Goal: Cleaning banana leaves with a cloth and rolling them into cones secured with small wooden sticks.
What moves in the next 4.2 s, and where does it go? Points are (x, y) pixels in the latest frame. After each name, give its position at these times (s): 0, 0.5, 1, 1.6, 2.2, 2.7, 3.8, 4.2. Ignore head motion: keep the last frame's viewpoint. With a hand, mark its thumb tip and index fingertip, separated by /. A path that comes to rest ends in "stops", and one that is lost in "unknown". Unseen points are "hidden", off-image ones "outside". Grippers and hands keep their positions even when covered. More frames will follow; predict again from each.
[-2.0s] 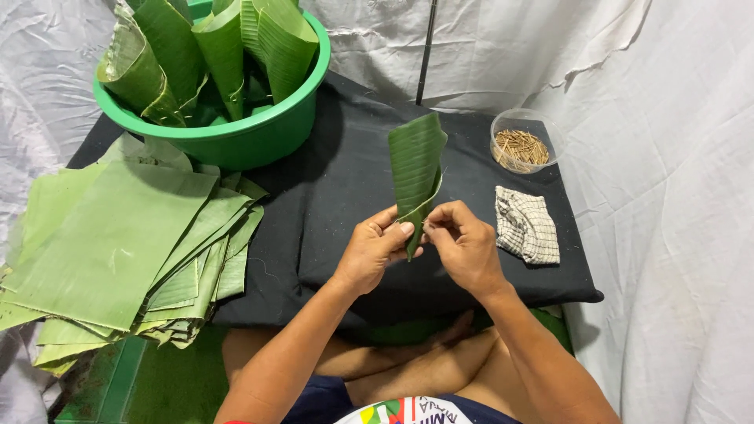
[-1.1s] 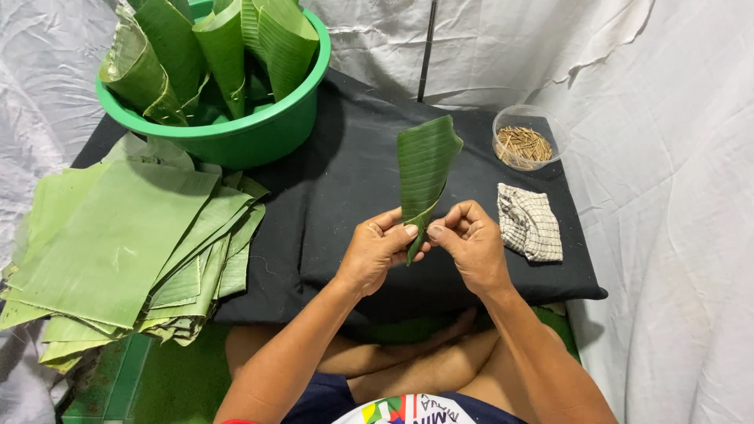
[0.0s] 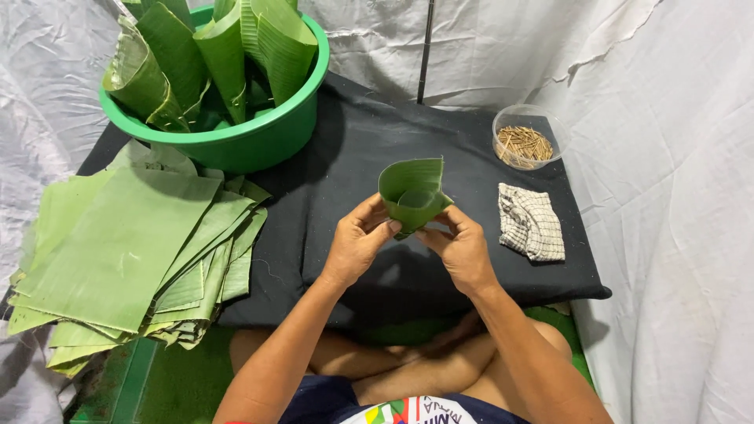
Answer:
rolled banana leaf cone: (413, 196) (401, 196) (394, 218) (410, 243) (437, 241) (435, 200) (348, 166) (268, 73)
left hand: (404, 225)/(393, 188) (393, 218)/(388, 191) (394, 227)/(389, 201) (391, 234)/(395, 215) (407, 230)/(413, 212) (409, 230)/(405, 194) (339, 201)/(306, 142) (273, 113)/(194, 19)
right hand: (412, 236)/(418, 211) (415, 235)/(422, 211) (412, 235)/(421, 219) (420, 231)/(430, 219) (423, 239)/(435, 226) (421, 237)/(428, 215) (358, 198)/(362, 170) (300, 112)/(290, 71)

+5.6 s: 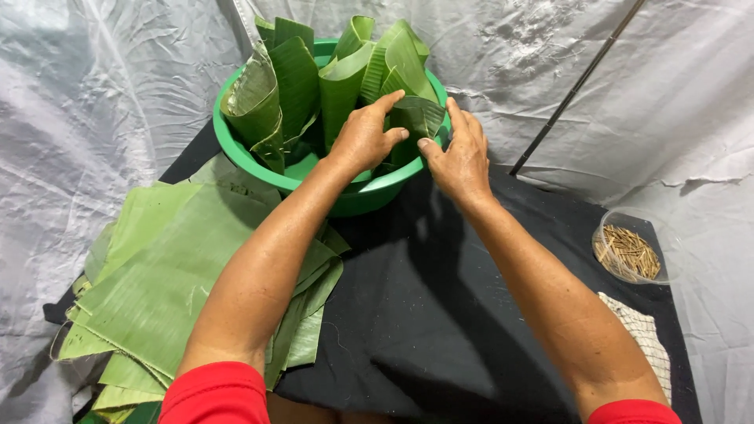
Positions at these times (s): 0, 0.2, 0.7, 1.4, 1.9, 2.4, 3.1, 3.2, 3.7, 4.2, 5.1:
flat rectangular banana leaf: (183, 277) (183, 277) (183, 277) (183, 277) (183, 277) (226, 259) (209, 272) (212, 273) (224, 277) (234, 280) (480, 300)
left hand: (403, 138)/(401, 96) (404, 125)/(402, 118) (409, 135)/(396, 80) (406, 150)/(383, 84) (263, 196)/(252, 162) (179, 260)/(162, 237) (158, 259)/(156, 247) (152, 257)/(152, 248) (199, 272)/(178, 258) (192, 263)/(184, 257) (429, 304)/(417, 271)
right hand: (422, 143)/(449, 99) (423, 143)/(449, 95) (432, 150)/(446, 118) (441, 173)/(455, 141) (393, 228)/(392, 212) (289, 288)/(291, 272) (246, 295)/(259, 283) (247, 299)/(258, 288) (260, 299)/(276, 283) (289, 295)/(295, 280) (528, 316)/(529, 302)

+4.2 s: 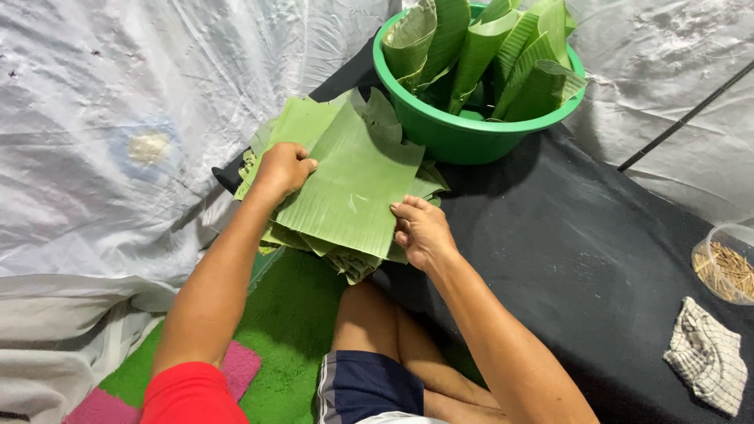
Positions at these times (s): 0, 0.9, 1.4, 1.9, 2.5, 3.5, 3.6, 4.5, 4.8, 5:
flat rectangular banana leaf: (351, 183) (556, 266) (571, 282) (581, 279) (604, 279) (595, 285) stops
white checkered cloth: (706, 356) (706, 356) (706, 356) (706, 356) (719, 351) (570, 282) (585, 287) (644, 297) (557, 260) (578, 264)
left hand: (314, 168)/(308, 162) (505, 257)/(500, 229) (517, 238)/(484, 206) (504, 262)/(511, 245) (524, 275)/(528, 259) (520, 300)/(526, 248) (521, 300)/(526, 248) (514, 299)/(521, 246) stops
right hand: (392, 206)/(398, 197) (600, 299)/(604, 288) (640, 322)/(630, 288) (671, 300)/(701, 283) (707, 343)/(714, 334) (551, 278)/(563, 261) (565, 284)/(579, 266) (632, 290)/(643, 278) (535, 252)/(549, 238) (561, 262)/(573, 246)

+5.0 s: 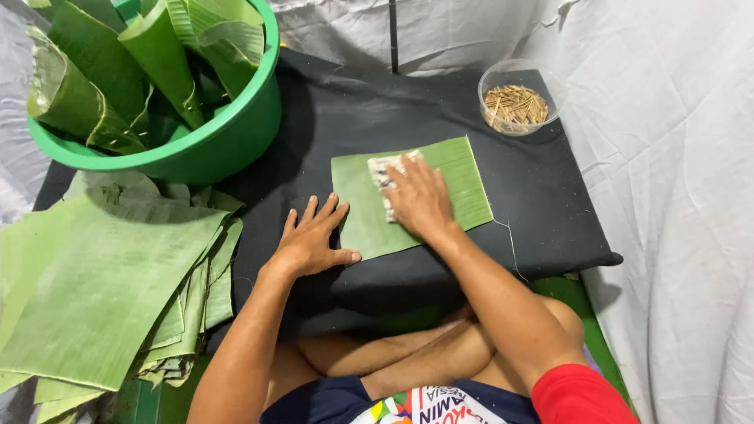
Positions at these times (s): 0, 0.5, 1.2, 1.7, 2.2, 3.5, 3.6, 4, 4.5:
white checkered cloth: (401, 184) (462, 167) (429, 170) (403, 173) (463, 160) (454, 170) (453, 171) (394, 199) (445, 169)
right hand: (388, 192)/(389, 170) (446, 168)/(452, 150) (426, 162)/(424, 149) (385, 176)/(385, 155) (443, 156)/(446, 138) (433, 165)/(438, 146) (432, 167)/(436, 149) (372, 204)/(373, 183) (423, 167)/(427, 148)

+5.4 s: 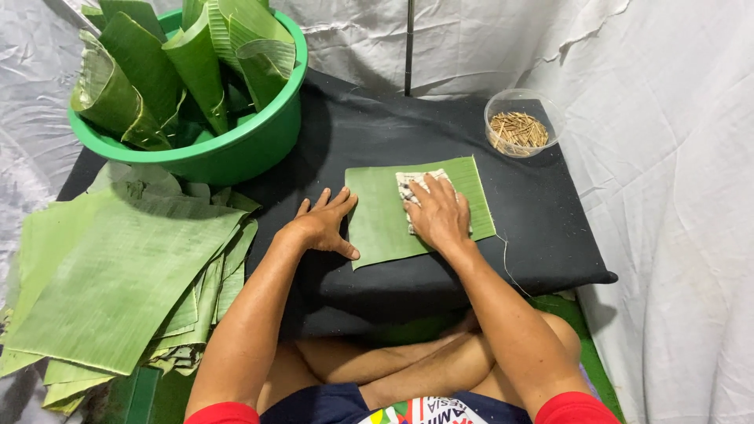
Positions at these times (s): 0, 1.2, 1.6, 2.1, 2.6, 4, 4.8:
flat rectangular banana leaf: (417, 211) (417, 211) (417, 211) (417, 211) (417, 211) (413, 213) (407, 191)
white checkered cloth: (430, 201) (439, 214) (433, 221) (447, 217) (426, 232) (527, 221) (527, 221)
left hand: (360, 261)/(353, 195) (363, 258)/(354, 194) (361, 258)/(355, 195) (380, 251)/(373, 196) (380, 252)/(377, 196) (360, 181)/(361, 169) (346, 215)/(357, 210)
right hand: (409, 206)/(413, 186) (419, 219)/(423, 198) (407, 224)/(411, 201) (423, 222)/(425, 204) (395, 242)/(397, 219) (452, 194)/(444, 150) (483, 202)/(473, 205)

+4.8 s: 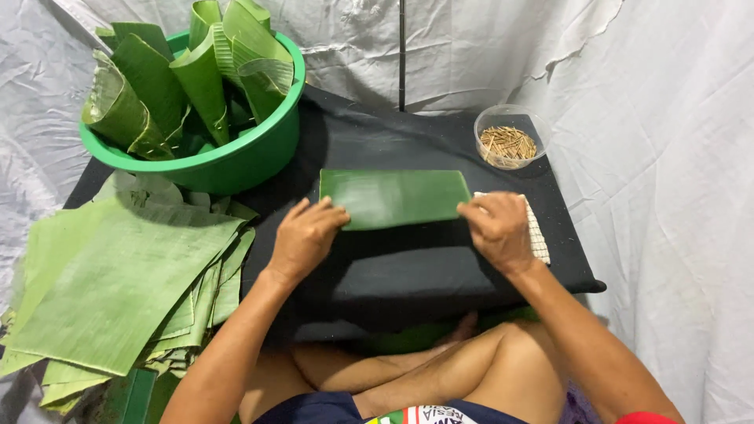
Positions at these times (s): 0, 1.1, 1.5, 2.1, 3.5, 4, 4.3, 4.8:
flat rectangular banana leaf: (396, 198) (400, 214) (403, 209) (396, 214) stops
white checkered cloth: (518, 226) (518, 226) (518, 226) (518, 226) (453, 213) (400, 214) (404, 206) (431, 202)
left hand: (337, 221)/(348, 217) (381, 246)/(372, 214) (382, 249)/(372, 215) (379, 247)/(370, 216) (350, 254)/(344, 206) stops
right hand: (468, 208)/(459, 211) (451, 180)/(456, 174) (446, 172)/(465, 125) (483, 193)/(489, 174) (440, 218)/(442, 203) (392, 216)/(389, 202) (389, 211)/(390, 197) (415, 205)/(418, 190)

